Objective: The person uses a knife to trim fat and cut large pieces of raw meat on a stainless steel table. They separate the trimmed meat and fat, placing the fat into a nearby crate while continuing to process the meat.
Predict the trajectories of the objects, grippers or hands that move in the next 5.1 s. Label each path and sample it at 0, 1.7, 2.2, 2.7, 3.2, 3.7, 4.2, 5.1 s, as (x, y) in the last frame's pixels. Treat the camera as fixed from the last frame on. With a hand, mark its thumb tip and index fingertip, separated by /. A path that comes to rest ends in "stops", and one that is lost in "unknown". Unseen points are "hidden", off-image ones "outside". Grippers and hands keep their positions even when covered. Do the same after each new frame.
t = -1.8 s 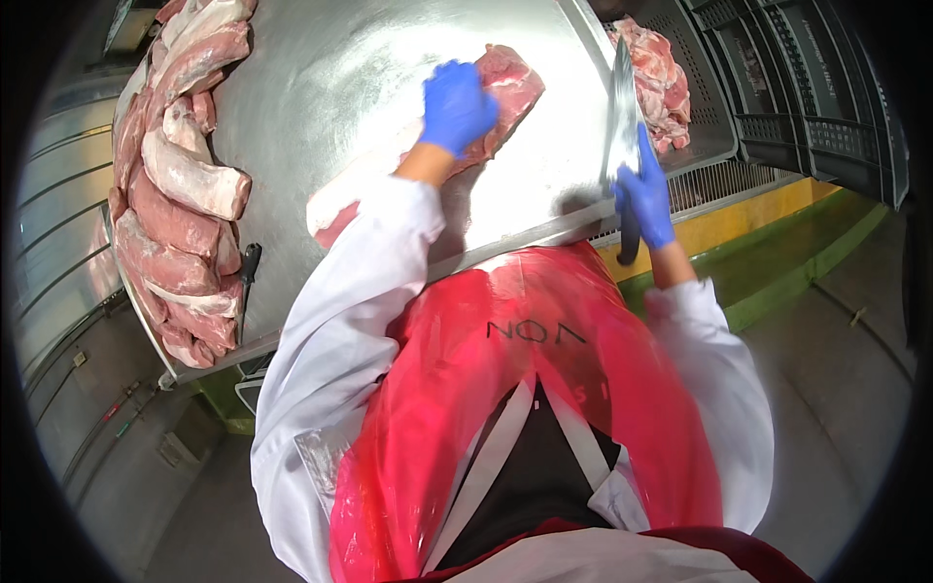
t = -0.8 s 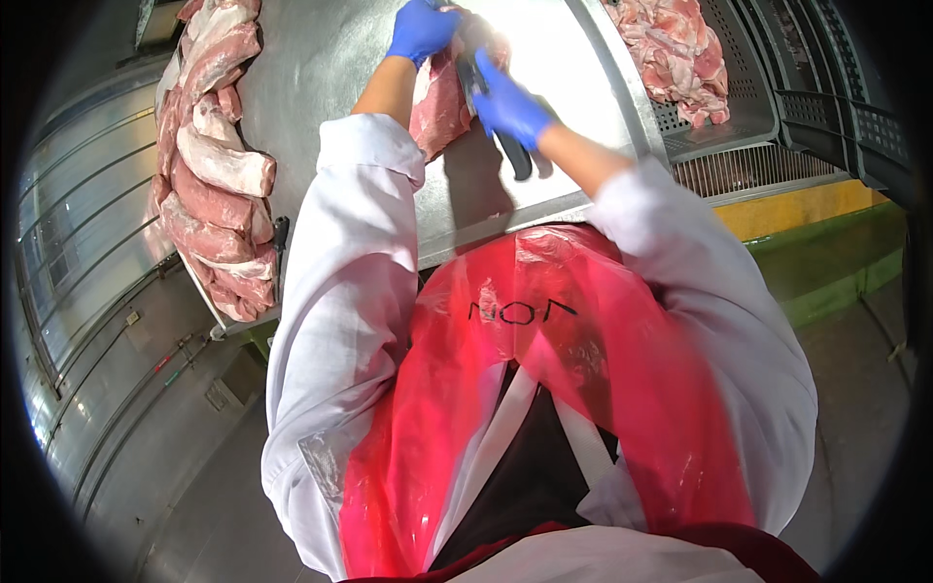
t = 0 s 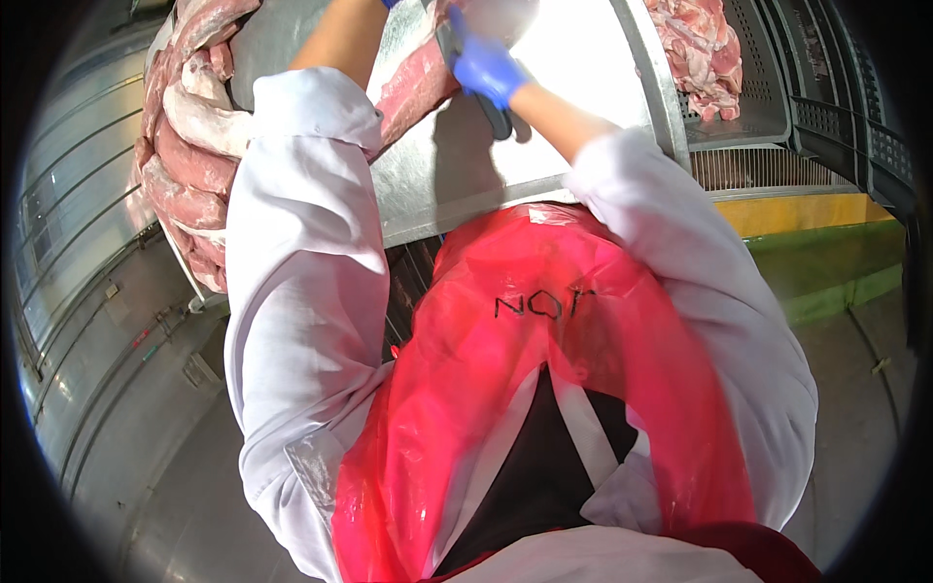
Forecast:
large butcher knife: (458, 51) (387, 183) (337, 144) (351, 235) (554, 208) (470, 149) (541, 113) (734, 86)
long pink pork loin: (430, 70) hidden hidden (371, 100) (404, 72) stops
long strip of meat trimming: hidden hidden hidden (237, 184) (431, 130) (509, 85) (529, 78) (529, 83)
small fatty meat scrap: hidden hidden hidden hidden (349, 192) (435, 180) (265, 329) hidden
right hand: (465, 75)/(461, 41) (383, 181)/(369, 137) (341, 161)/(336, 121) (348, 240)/(325, 204) (579, 215)/(534, 184) (498, 156)/(457, 135) (566, 116)/(529, 91) (717, 105)/(740, 74)

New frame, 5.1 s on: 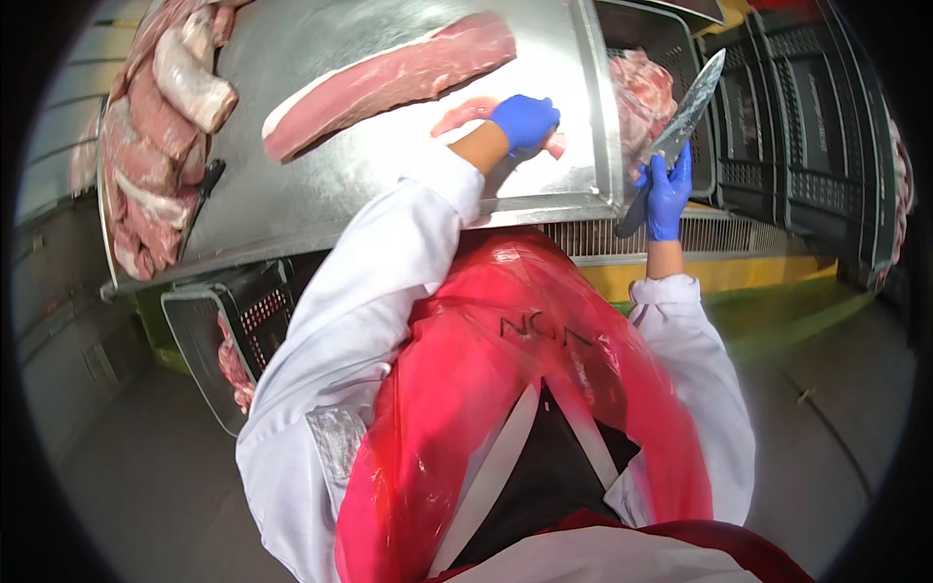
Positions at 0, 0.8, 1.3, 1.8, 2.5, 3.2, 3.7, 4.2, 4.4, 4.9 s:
large butcher knife: (672, 141) (703, 214) (695, 185) (554, 95) (575, 98) (586, 150) (530, 76) (516, 90) (481, 40) (509, 83)
long pink pork loin: (391, 80) (391, 80) (391, 80) (391, 80) (391, 80) (450, 100) (422, 102) (415, 108) (414, 109) (410, 117)
long strip of meat trimming: (496, 117) (511, 111) (715, 51) hidden hidden hidden hidden hidden hidden hidden
left hand: (544, 135)/(545, 130) (517, 115)/(521, 97) (683, 121)/(687, 90) (437, 84)/(430, 84) (225, 220)/(204, 209) (491, 25)/(475, 31) (453, 21)/(448, 18) (448, 21)/(446, 19) (460, 20)/(457, 17) (453, 14)/(453, 13)
right hand: (655, 155)/(679, 133) (690, 218)/(705, 206) (681, 193)/(698, 180) (548, 106)/(554, 78) (572, 111)/(587, 87) (571, 166)/(601, 145) (520, 69)/(542, 45) (514, 92)/(508, 57) (485, 57)/(482, 24) (508, 80)/(497, 48)

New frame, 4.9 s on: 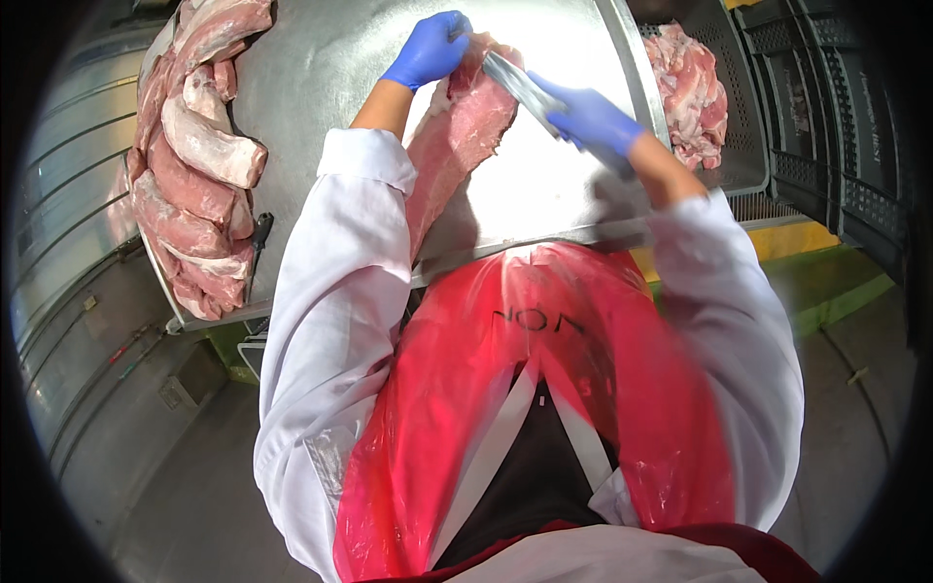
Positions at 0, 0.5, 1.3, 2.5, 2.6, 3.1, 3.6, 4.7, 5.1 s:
large butcher knife: (551, 111) (549, 112) (475, 80) (437, 213) (426, 203) (414, 239) (463, 236) (599, 176) (619, 199)
long pink pork loin: (452, 143) (453, 145) (445, 150) (448, 147) (448, 149) (442, 152) stops
thin strip of fat and meat: hidden hidden (444, 72) (343, 210) (332, 238) hidden hidden (537, 137) (407, 90)
left hand: (471, 36)/(470, 34) (471, 38)/(468, 38) (434, 77)/(442, 68) (298, 128)/(294, 123) (265, 141)/(259, 138) unknown
right hand: (549, 109)/(530, 70) (553, 111)/(519, 74) (482, 92)/(474, 54) (433, 217)/(419, 174) (429, 215)/(416, 174) (419, 248)/(401, 212) (471, 251)/(462, 205) (613, 191)/(604, 149) (644, 215)/(621, 180)

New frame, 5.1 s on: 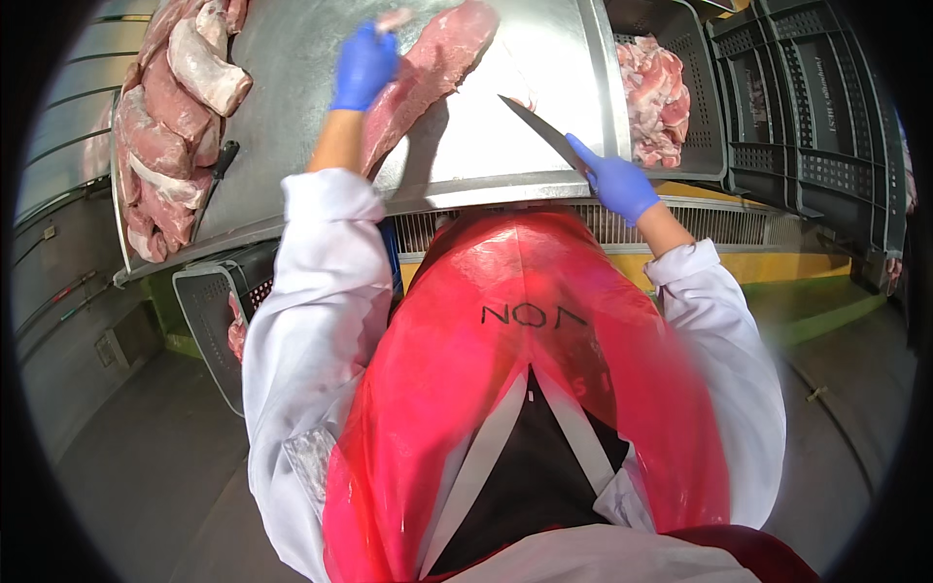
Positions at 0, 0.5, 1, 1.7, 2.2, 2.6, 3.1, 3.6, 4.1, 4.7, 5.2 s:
large butcher knife: (571, 153) (565, 73) (509, 37) (703, 61) (385, 97) (386, 134) (372, 164) (376, 188) (319, 194) (411, 90) (397, 67)
long pink pork loin: (411, 87) (411, 87) (411, 87) (411, 87) (403, 113) (407, 107) (390, 110) (370, 119) (337, 129) (384, 107) (378, 95)
thin strip of fat and meat: (391, 22) (169, 326) (245, 350) hidden hidden hidden hidden hidden hidden hidden hidden
white flap of fat: hidden hidden hidden hidden (341, 149) (337, 152) (324, 154) (299, 156) (247, 176) hidden hidden
left hand: (391, 38)/(380, 39) (169, 335)/(168, 330) (238, 361)/(231, 375) (353, 116)/(349, 117) (349, 116)/(346, 112) (343, 110)/(342, 106) (313, 113)/(316, 110) (280, 135)/(288, 128) (209, 177)/(215, 164) (339, 115)/(334, 108) (325, 161)/(321, 159)
right hand: (595, 172)/(574, 134) (557, 79)/(571, 56) (500, 42)/(521, 17) (690, 63)/(715, 48) (385, 103)/(382, 65) (401, 147)/(382, 114) (383, 172)/(360, 141) (376, 190)/(355, 165) (334, 201)/(308, 181) (405, 102)/(402, 67) (401, 80)/(392, 45)

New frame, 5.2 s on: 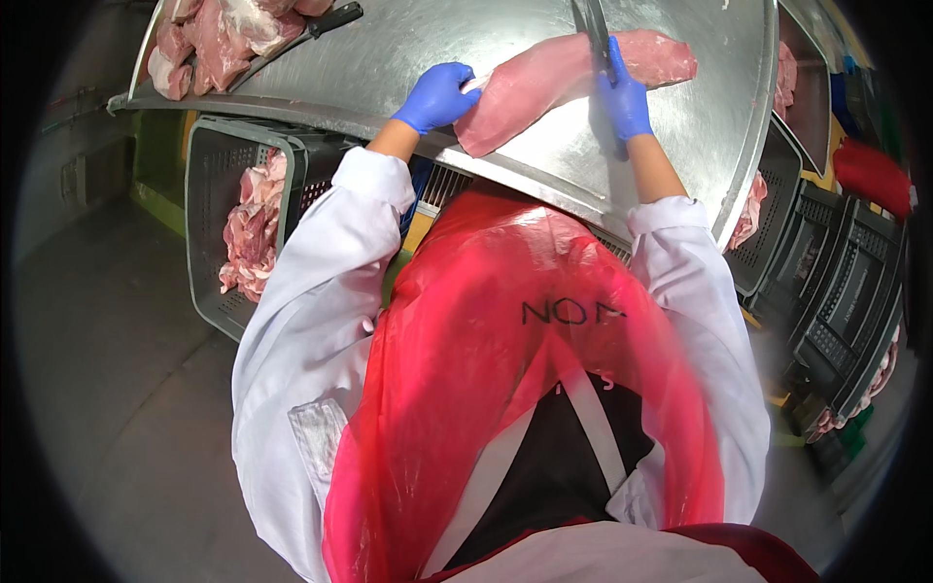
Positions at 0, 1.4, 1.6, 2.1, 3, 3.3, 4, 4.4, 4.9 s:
large butcher knife: (602, 61) (597, 105) (577, 56) (577, 175) (584, 159) (663, 171) (695, 218) (669, 184) (641, 154)
long pink pork loin: (566, 70) (551, 73) (552, 68) (615, 48) (615, 48) (615, 48) (823, 91) hidden hidden
pink half loin piece: hidden hidden hidden (485, 49) (469, 106) (815, 51) hidden hidden hidden
left hand: (476, 93)/(468, 86) (257, 186)/(235, 179) (488, 110)/(475, 61) (491, 47)/(485, 30) (465, 89)/(480, 76) (724, 12)/outside (789, 42)/(782, 33) outside outside
right hand: (597, 75)/(611, 41) (597, 108)/(601, 73) (580, 69)/(588, 27) (588, 200)/(587, 153) (604, 175)/(590, 137) (665, 194)/(675, 154) (687, 239)/(712, 210) (671, 203)/(690, 164) (636, 190)/(658, 149)

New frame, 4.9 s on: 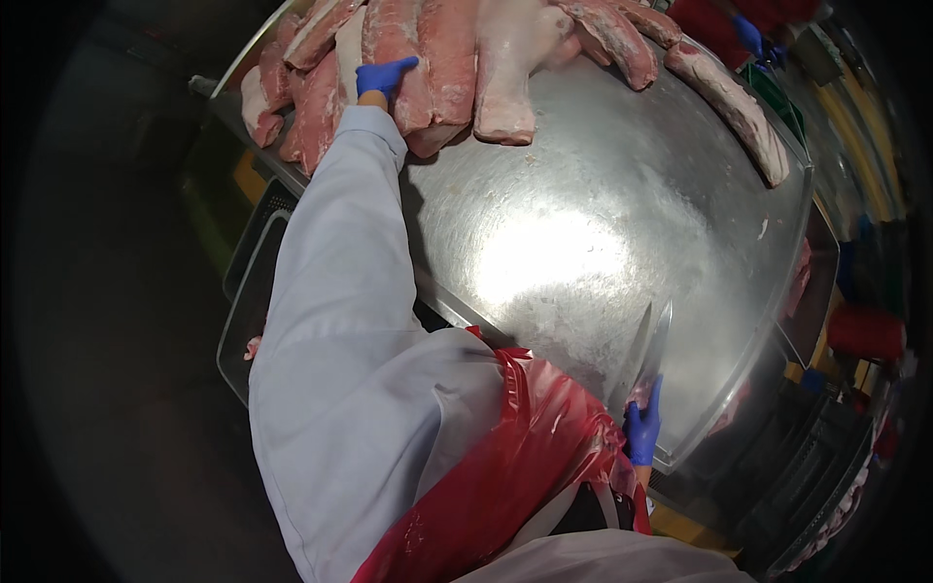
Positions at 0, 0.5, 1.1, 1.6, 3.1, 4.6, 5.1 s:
large butcher knife: (647, 379) (649, 369) (644, 394) (663, 404) hidden (664, 309) (646, 313)
fat-covered pork loin: (397, 55) (431, 73) (461, 157) (572, 267) (673, 282) (660, 299) (615, 298)
left hand: (417, 61)/(378, 70) (427, 65)/(434, 66) (474, 210)/(441, 172) (613, 222)/(587, 165) (681, 273)/(710, 238) (704, 277)/(728, 244) (663, 278)/(684, 242)
right hand: (634, 406)/(662, 377) (639, 395)/(664, 362) (634, 414)/(660, 389) (649, 424)/(677, 402) (711, 301)/(710, 278) (677, 298)/(693, 287) (633, 318)/(659, 304)

